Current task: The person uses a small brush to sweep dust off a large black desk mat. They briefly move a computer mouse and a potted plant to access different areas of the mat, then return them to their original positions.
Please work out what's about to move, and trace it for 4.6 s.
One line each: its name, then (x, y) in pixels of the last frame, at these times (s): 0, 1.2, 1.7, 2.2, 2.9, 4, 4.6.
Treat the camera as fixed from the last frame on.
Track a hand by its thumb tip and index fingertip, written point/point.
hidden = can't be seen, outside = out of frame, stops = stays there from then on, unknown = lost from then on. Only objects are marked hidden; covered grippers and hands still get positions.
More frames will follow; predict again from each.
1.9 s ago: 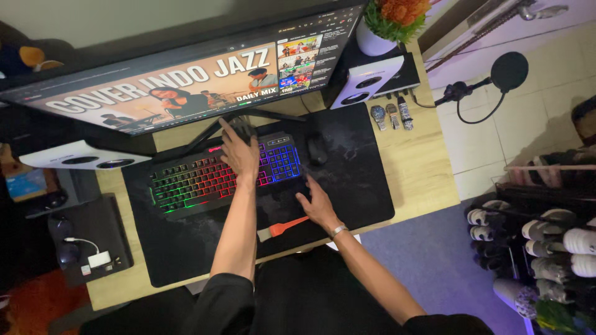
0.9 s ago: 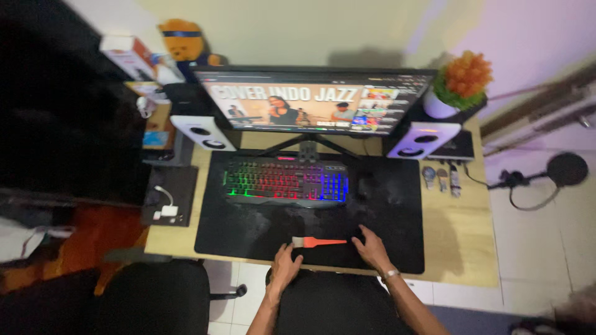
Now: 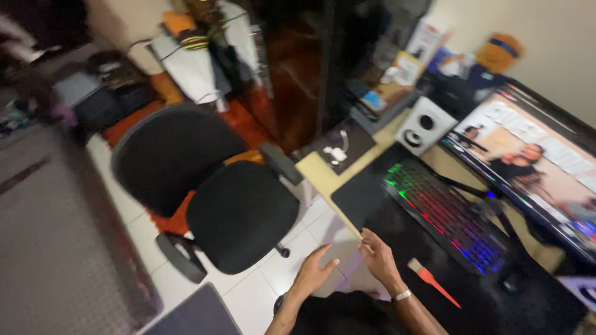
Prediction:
small orange-handled brush: (430, 280) (430, 280) (430, 280) (430, 280) (430, 280) (430, 280) (421, 301)
left hand: (337, 261)/(330, 243) (237, 284)/(242, 265) (275, 303)/(279, 274) outside/(342, 309) outside outside/(424, 321) (372, 278)/(380, 269)
right hand: (361, 244)/(364, 230) (254, 275)/(252, 257) (290, 279)/(293, 261) (354, 324)/(360, 305) outside outside (417, 315)/(433, 308)

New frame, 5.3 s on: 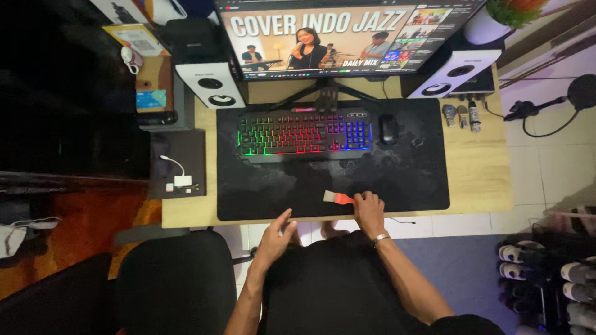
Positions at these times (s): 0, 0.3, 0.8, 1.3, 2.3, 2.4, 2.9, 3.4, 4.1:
black computer mouse: (388, 128) (388, 128) (385, 133) (408, 139) stops
left hand: (295, 224)/(289, 210) (305, 213)/(298, 201) (315, 220)/(303, 209) (320, 224)/(304, 211) (326, 225)/(309, 212) (326, 225)/(309, 212) (332, 222)/(316, 210) (326, 221)/(312, 208) (316, 222)/(301, 204)
right hand: (354, 202)/(356, 198) (368, 179)/(376, 169) (378, 140)/(398, 135) (403, 145)/(423, 142) (432, 155)/(443, 132) (434, 153)/(436, 129) (431, 154)/(431, 134) (417, 172)/(429, 158) (439, 191)/(454, 183)

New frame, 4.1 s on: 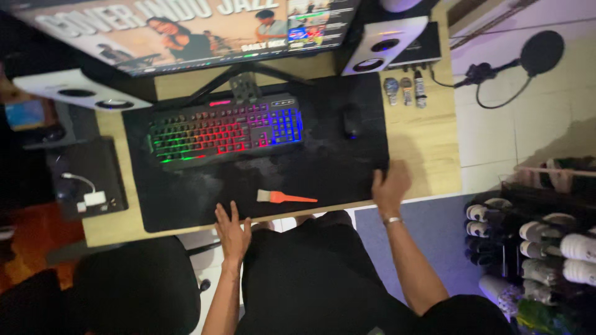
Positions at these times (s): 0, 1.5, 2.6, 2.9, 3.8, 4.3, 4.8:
small orange-handled brush: (282, 197) (172, 238) (273, 211) (208, 232) (394, 213) (358, 208) (305, 209)
left hand: (248, 218)/(231, 202) (174, 252)/(158, 234) (156, 237)/(140, 223) (158, 236)/(141, 222) (168, 234)/(150, 216) (259, 218)/(253, 192) (272, 219)/(262, 188)
right hand: (377, 172)/(392, 162) (165, 245)/(169, 238) (259, 222)/(264, 221) (208, 246)/(207, 236) (386, 218)/(394, 210) (360, 227)/(361, 217) (321, 230)/(317, 217)

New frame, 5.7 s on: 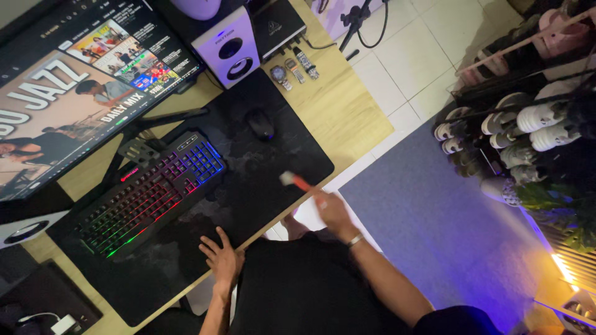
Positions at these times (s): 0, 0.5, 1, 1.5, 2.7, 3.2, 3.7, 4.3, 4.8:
small orange-handled brush: (304, 185) (351, 145) (390, 134) (302, 150) (269, 185) (231, 206) (98, 220) (102, 174) (84, 200)
left hand: (242, 249)/(216, 229) (242, 248)/(217, 226) (240, 249)/(215, 226) (233, 250)/(212, 227) (189, 272)/(172, 258) (146, 298)/(120, 289) (143, 303)/(117, 294) stops
right hand: (316, 197)/(308, 190) (358, 162)/(357, 152) (390, 144)/(391, 137) (305, 171)/(304, 158) (255, 206)/(259, 188) (222, 220)/(223, 209) (99, 223)/(102, 216) (96, 174)/(101, 173) (91, 188)/(93, 188)

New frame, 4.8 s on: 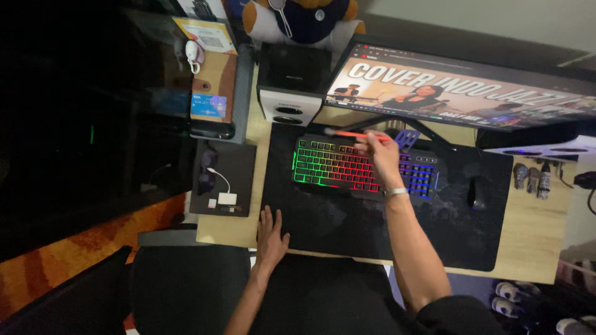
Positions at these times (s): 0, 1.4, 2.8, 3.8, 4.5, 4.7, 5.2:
small orange-handled brush: (352, 134) (449, 156) (466, 143) (505, 171) (525, 171) (557, 178) (545, 173)
left hand: (287, 235)/(277, 210) (292, 230)/(280, 207) (293, 227)/(278, 209) (296, 225)/(278, 207) (301, 222)/(281, 207) stops
right hand: (373, 134)/(368, 133) (452, 157)/(452, 156) (472, 147)/(468, 147) (502, 176)/(502, 174) (534, 181)/(530, 179) (552, 184)/(551, 182) (555, 183)/(551, 181)

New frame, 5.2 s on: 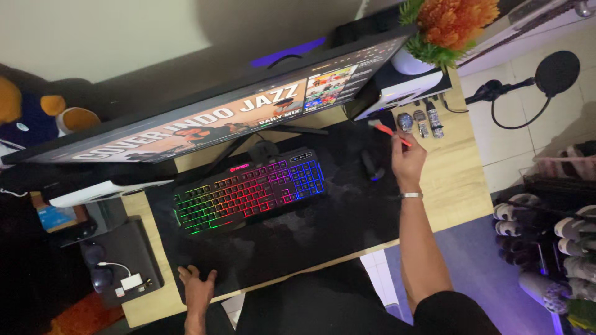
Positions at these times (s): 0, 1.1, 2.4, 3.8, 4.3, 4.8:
small orange-handled brush: (387, 130) (417, 161) (354, 223) (259, 268) stops
left hand: (216, 269)/(189, 264) (351, 224)/(350, 198) (284, 259)/(285, 237) (212, 220)/(195, 203) stops
right hand: (401, 136)/(401, 133) (412, 166)/(416, 163) (351, 240)/(353, 234) (259, 241)/(256, 216) stops

